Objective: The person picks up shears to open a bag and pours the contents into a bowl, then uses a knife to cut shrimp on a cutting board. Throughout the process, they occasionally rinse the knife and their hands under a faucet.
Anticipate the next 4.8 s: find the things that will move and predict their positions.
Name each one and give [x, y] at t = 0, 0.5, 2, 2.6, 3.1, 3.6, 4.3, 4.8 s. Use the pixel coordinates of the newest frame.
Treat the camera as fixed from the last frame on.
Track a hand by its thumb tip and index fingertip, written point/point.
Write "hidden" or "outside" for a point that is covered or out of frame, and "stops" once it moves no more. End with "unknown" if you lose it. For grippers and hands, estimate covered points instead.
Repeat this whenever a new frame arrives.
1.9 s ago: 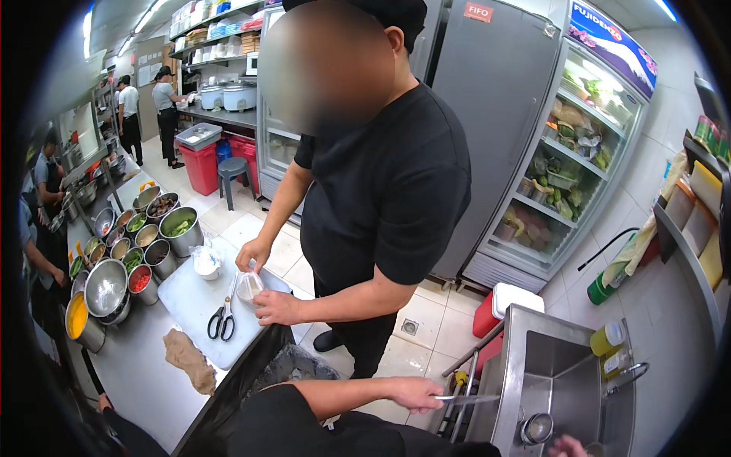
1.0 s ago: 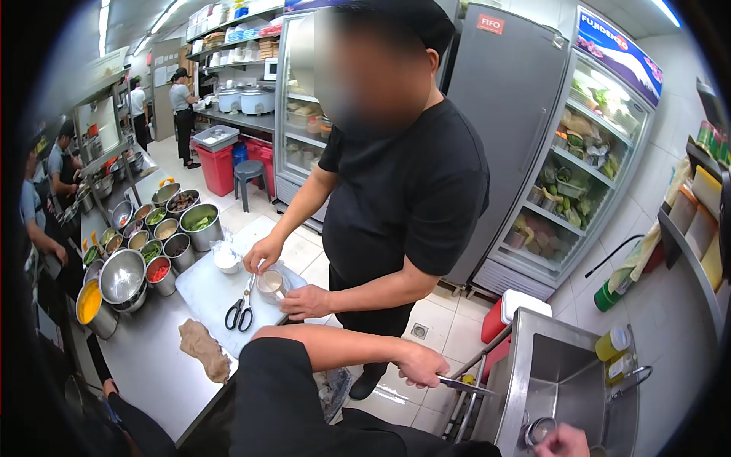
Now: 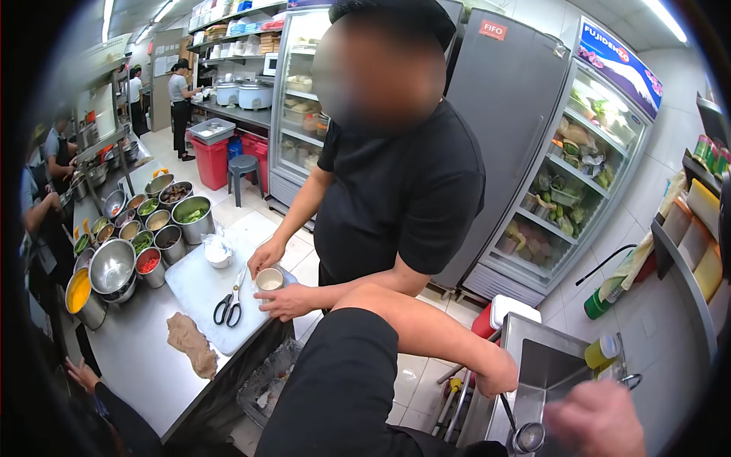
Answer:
small steel knife: [506, 407] [509, 404] [505, 374] [493, 370] [479, 406] [480, 408] [480, 412] [471, 428]
left hand: [488, 390]/[495, 383] [491, 389]/[495, 388] [482, 364]/[485, 360] [468, 368]/[469, 364] [461, 407]/[456, 406] unknown
right hand: [560, 425]/[558, 413] [553, 387]/[549, 357] [608, 435]/[612, 430] unknown

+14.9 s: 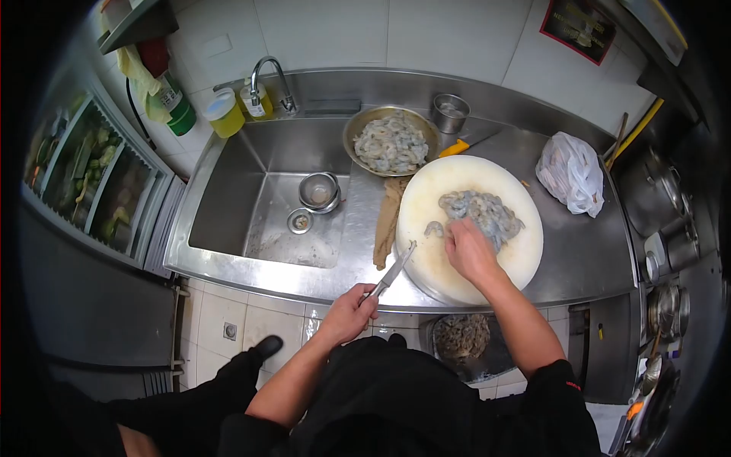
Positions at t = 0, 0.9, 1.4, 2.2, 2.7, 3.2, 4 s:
small steel knife: [389, 275] [412, 247] [410, 258] [393, 266] [354, 269] [278, 295] [250, 315]
raw peeled shrimp: [434, 228] [427, 252] [423, 254] hidden hidden hidden hidden
left hand: [374, 300]/[375, 292] [403, 265]/[401, 252] [400, 278]/[399, 262] [382, 289]/[381, 276] [346, 288]/[348, 267] [286, 318]/[278, 302] [256, 330]/[262, 327]
right hand: [449, 241]/[451, 237] [436, 263]/[431, 251] [433, 262]/[432, 252] [430, 186]/[427, 171] [386, 247]/[378, 242] [337, 193]/[321, 177] [340, 211]/[335, 210]

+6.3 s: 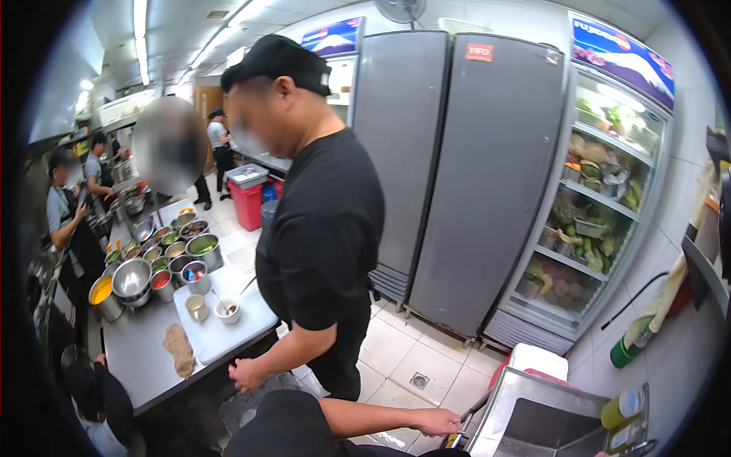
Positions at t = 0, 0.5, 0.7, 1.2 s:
small steel knife: [463, 434] [558, 441] outside [543, 449]
left hand: [457, 431]/[452, 434] [545, 443]/[545, 438] [548, 456]/[550, 451] [530, 450]/[533, 445]
right hand: outside [573, 453]/outside [565, 454]/outside outside/[594, 456]

